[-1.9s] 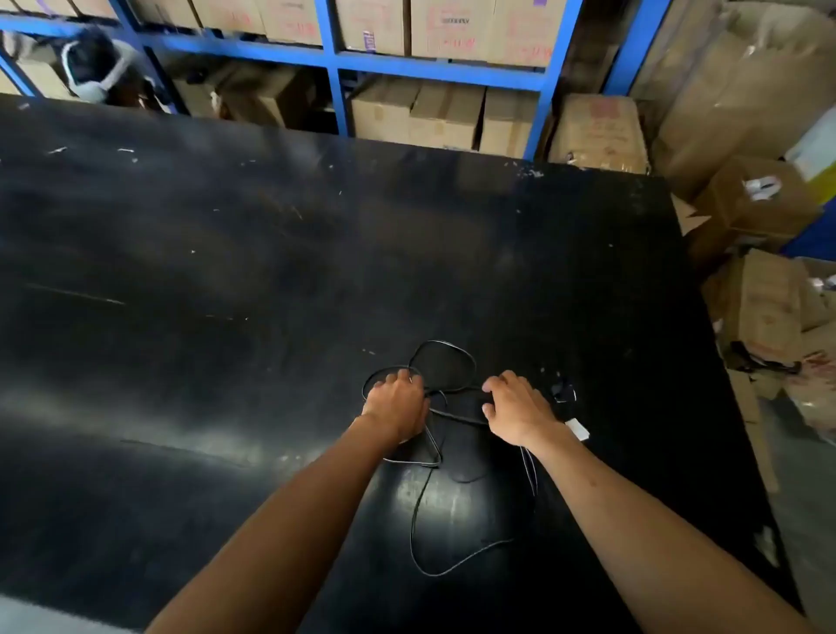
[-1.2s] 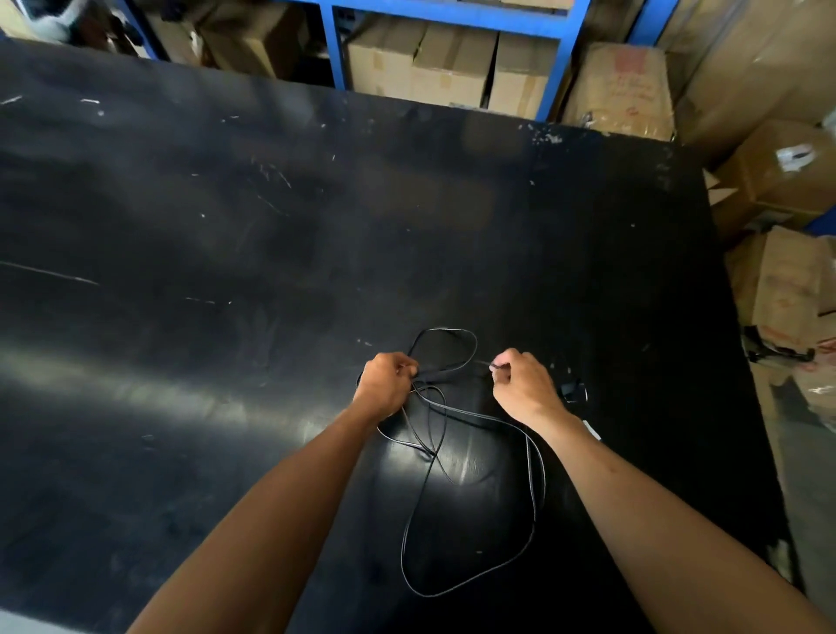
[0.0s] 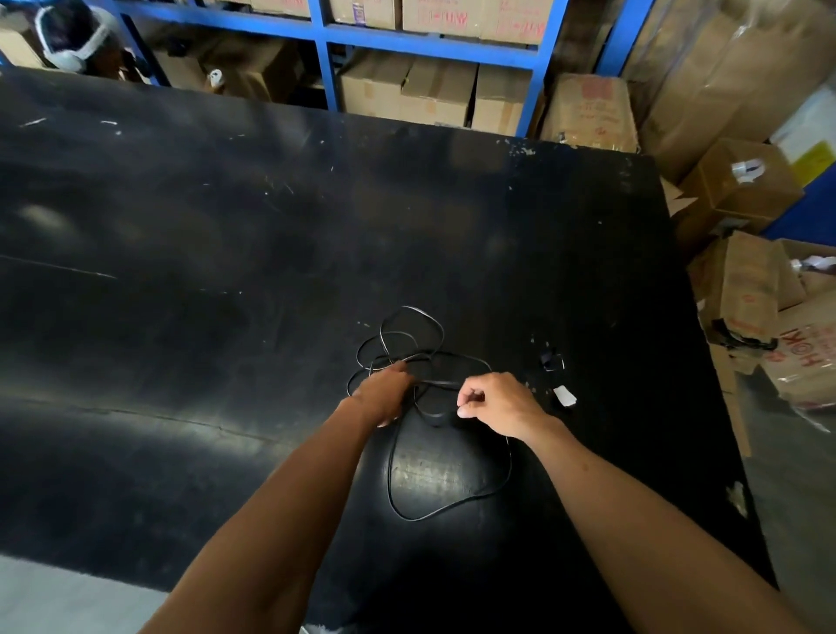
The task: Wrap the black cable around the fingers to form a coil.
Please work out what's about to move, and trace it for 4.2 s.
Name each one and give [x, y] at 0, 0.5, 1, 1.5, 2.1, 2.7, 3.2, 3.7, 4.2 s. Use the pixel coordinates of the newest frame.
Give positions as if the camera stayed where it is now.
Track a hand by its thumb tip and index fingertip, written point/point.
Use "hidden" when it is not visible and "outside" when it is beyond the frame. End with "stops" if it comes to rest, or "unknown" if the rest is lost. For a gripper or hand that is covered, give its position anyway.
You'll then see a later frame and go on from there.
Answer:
black cable: [431, 392] [438, 380] [461, 381] [462, 345] [478, 340] [457, 366] [456, 347] [441, 344] [441, 340]
left hand: [393, 400]/[411, 384] [439, 389]/[433, 377] [427, 344]/[405, 349] [485, 183]/[508, 194] [489, 150]/[564, 198] [474, 245]/[505, 297] [369, 116]/[422, 114] [445, 135]/[530, 153] [403, 205]/[452, 227]
right hand: [461, 414]/[462, 410] [466, 394]/[468, 392] [478, 333]/[472, 344] [473, 278]/[462, 291] [488, 324]/[479, 342] [504, 271]/[518, 268] [481, 271]/[452, 265] [492, 281]/[506, 313] [505, 237]/[494, 229]

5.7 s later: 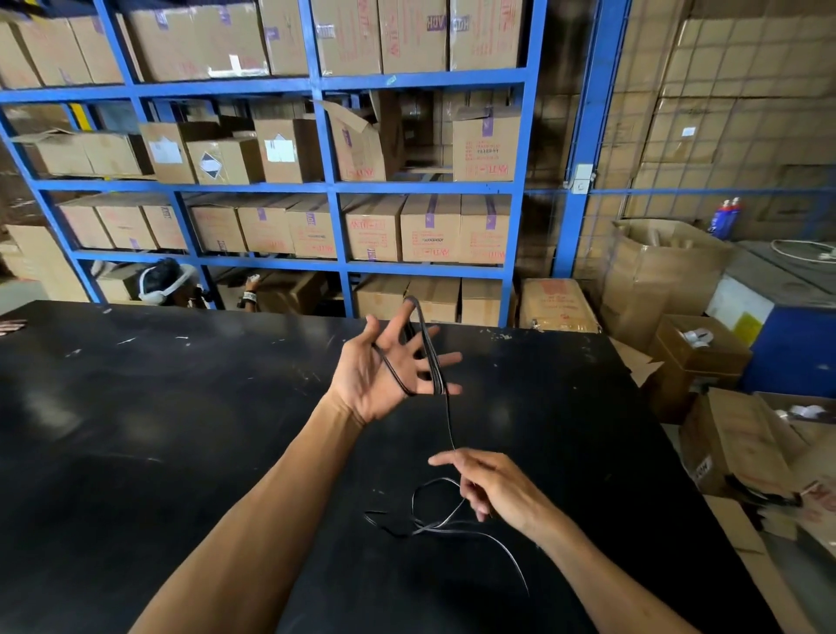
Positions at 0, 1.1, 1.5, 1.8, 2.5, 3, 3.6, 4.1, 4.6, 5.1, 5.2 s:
black cable: [441, 418] [420, 365] [447, 454] [433, 422] [429, 385] [411, 405] [433, 402] [418, 413] [423, 359] [451, 473] [455, 472]
left hand: [390, 313]/[434, 305] [381, 301]/[429, 296] [444, 380]/[491, 412] [422, 362]/[458, 386] [402, 322]/[460, 331] [379, 354]/[422, 365] [409, 346]/[458, 357] [392, 367]/[433, 378] [386, 321]/[435, 317] [453, 406]/[494, 439] [456, 406]/[493, 439]
right hand: [454, 449]/[430, 463] [439, 445]/[418, 448] [470, 388]/[480, 398] [458, 380]/[478, 394] [449, 413]/[459, 449] [451, 381]/[442, 392] [445, 436]/[440, 446] [463, 363]/[462, 365] [440, 454]/[421, 456] [487, 373]/[505, 388] [480, 367]/[499, 383]

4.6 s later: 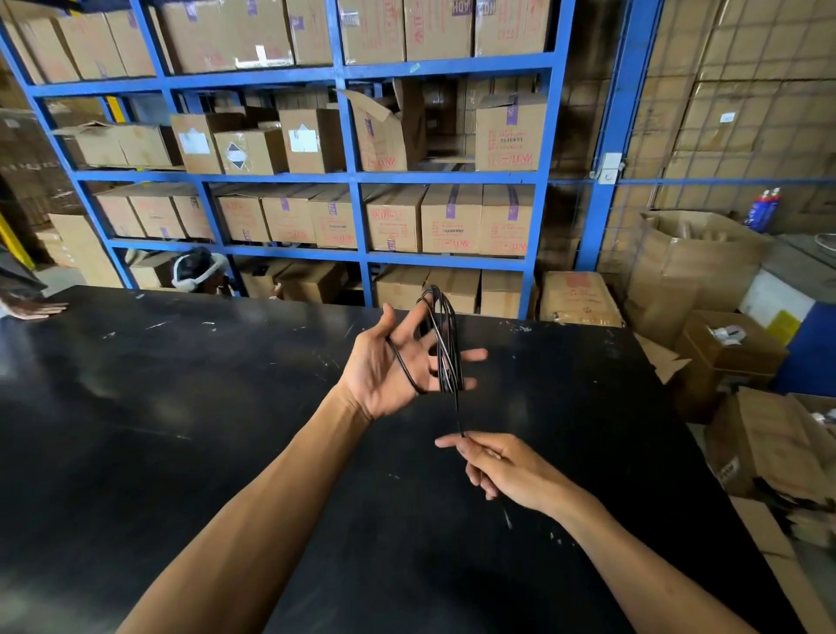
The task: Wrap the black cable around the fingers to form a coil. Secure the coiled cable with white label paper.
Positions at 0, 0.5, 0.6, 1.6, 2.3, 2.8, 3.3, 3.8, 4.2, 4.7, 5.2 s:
black cable: [444, 346] [467, 460] [471, 459] [463, 384] [460, 424] [465, 448] [466, 453] [458, 442] [462, 442] [461, 435] [508, 467]
left hand: [409, 307]/[458, 304] [473, 394]/[512, 429] [475, 394]/[510, 429] [431, 336]/[466, 349] [471, 392]/[466, 404] [493, 424]/[484, 424] [496, 436]/[487, 435] [473, 407]/[473, 400] [461, 385]/[467, 397] [456, 388]/[457, 401] [502, 432]/[497, 443]
right hand: [457, 440]/[438, 442] [508, 364]/[525, 380] [501, 357]/[519, 375] [470, 392]/[479, 394] [482, 379]/[475, 370] [474, 406]/[472, 405] [475, 414]/[475, 417] [484, 395]/[483, 404] [476, 400]/[491, 409] [477, 400]/[475, 402] [518, 432]/[513, 426]

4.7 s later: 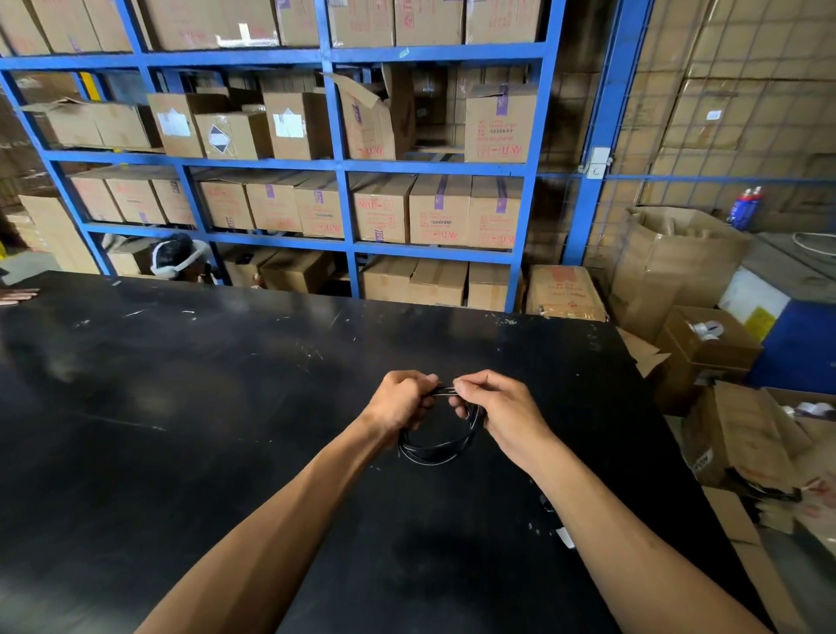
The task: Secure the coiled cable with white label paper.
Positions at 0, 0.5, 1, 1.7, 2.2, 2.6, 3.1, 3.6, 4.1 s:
black cable: [440, 426] [488, 456] [516, 481] [510, 510] [519, 485] [509, 497] [492, 479] [493, 453] [499, 457]
white label paper: [566, 537] [566, 537] [566, 537] [557, 499] [546, 441] [531, 449] [515, 431] [546, 392] hidden
left hand: [435, 378]/[436, 392] [482, 421]/[477, 433] [506, 449]/[500, 461] [498, 472]/[501, 492] [508, 453]/[506, 470] [509, 454]/[524, 455] [503, 440]/[515, 447] [490, 409]/[500, 408] [499, 413]/[512, 426]
right hand: [456, 390]/[454, 393] [498, 422]/[493, 416] [576, 478]/[571, 476] [561, 511]/[558, 511] [550, 449]/[545, 446] [538, 454]/[533, 451] [525, 433]/[518, 430] [555, 399]/[550, 389] [513, 417]/[512, 416]

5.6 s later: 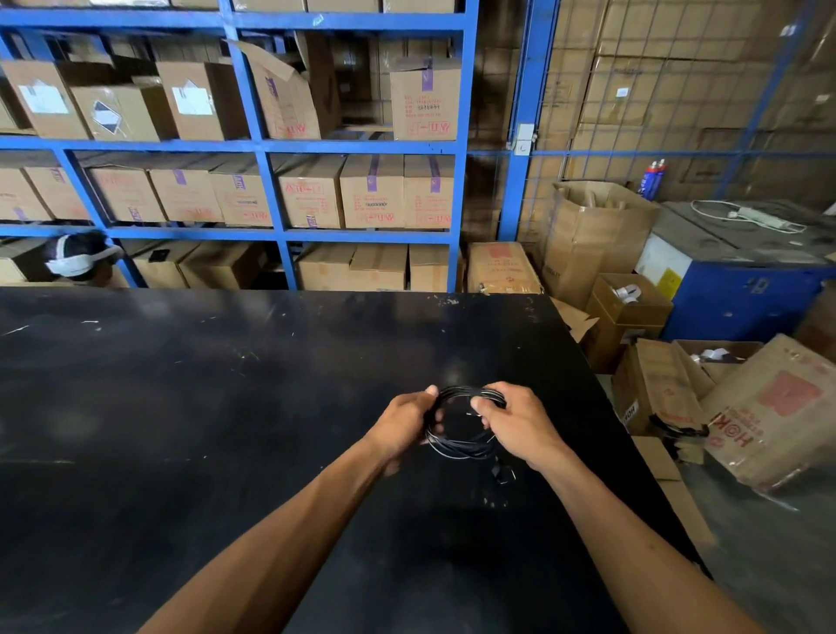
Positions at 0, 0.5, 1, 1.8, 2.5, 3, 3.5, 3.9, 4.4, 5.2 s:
black cable: [462, 424] [458, 447] [461, 451] [470, 444] [450, 473] [462, 480] [455, 478] [444, 478] [446, 472] [453, 446]
black and white label piece: [503, 475] [503, 475] hidden hidden [498, 470] [473, 441] [465, 434] [458, 432] [464, 426] [472, 415]
left hand: [437, 389]/[447, 408] [439, 411]/[451, 399] [443, 405]/[449, 408] [457, 412]/[459, 408] [445, 442]/[447, 441] [464, 442]/[468, 440] [459, 440]/[467, 440] [452, 439]/[455, 438] [443, 437]/[450, 437] [442, 427]/[453, 416]
right hand: [475, 399]/[474, 402] [463, 412]/[453, 396] [467, 410]/[462, 399] [484, 414]/[476, 409] [504, 466]/[490, 459] [480, 444]/[480, 444] [469, 438]/[475, 435] [465, 436]/[467, 435] [447, 453]/[452, 438] [465, 432]/[465, 422]

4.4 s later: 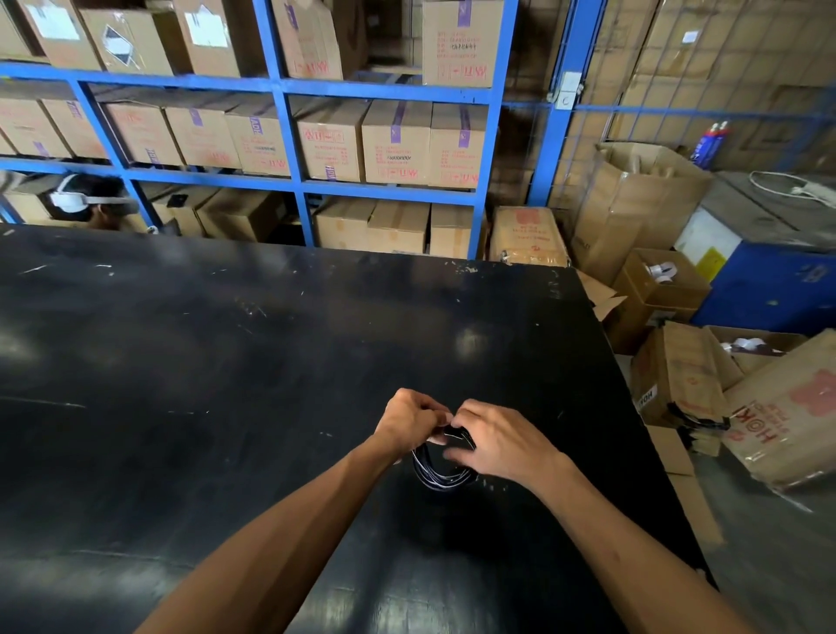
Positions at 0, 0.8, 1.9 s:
black cable: [444, 457] [454, 431] [489, 437]
black and white label piece: [467, 412] [478, 402] [488, 406]
left hand: [445, 420]/[451, 421] [444, 410]/[457, 399] [466, 436]/[478, 426]
right hand: [447, 440]/[453, 423] [468, 418]/[469, 407] [513, 402]/[503, 416]

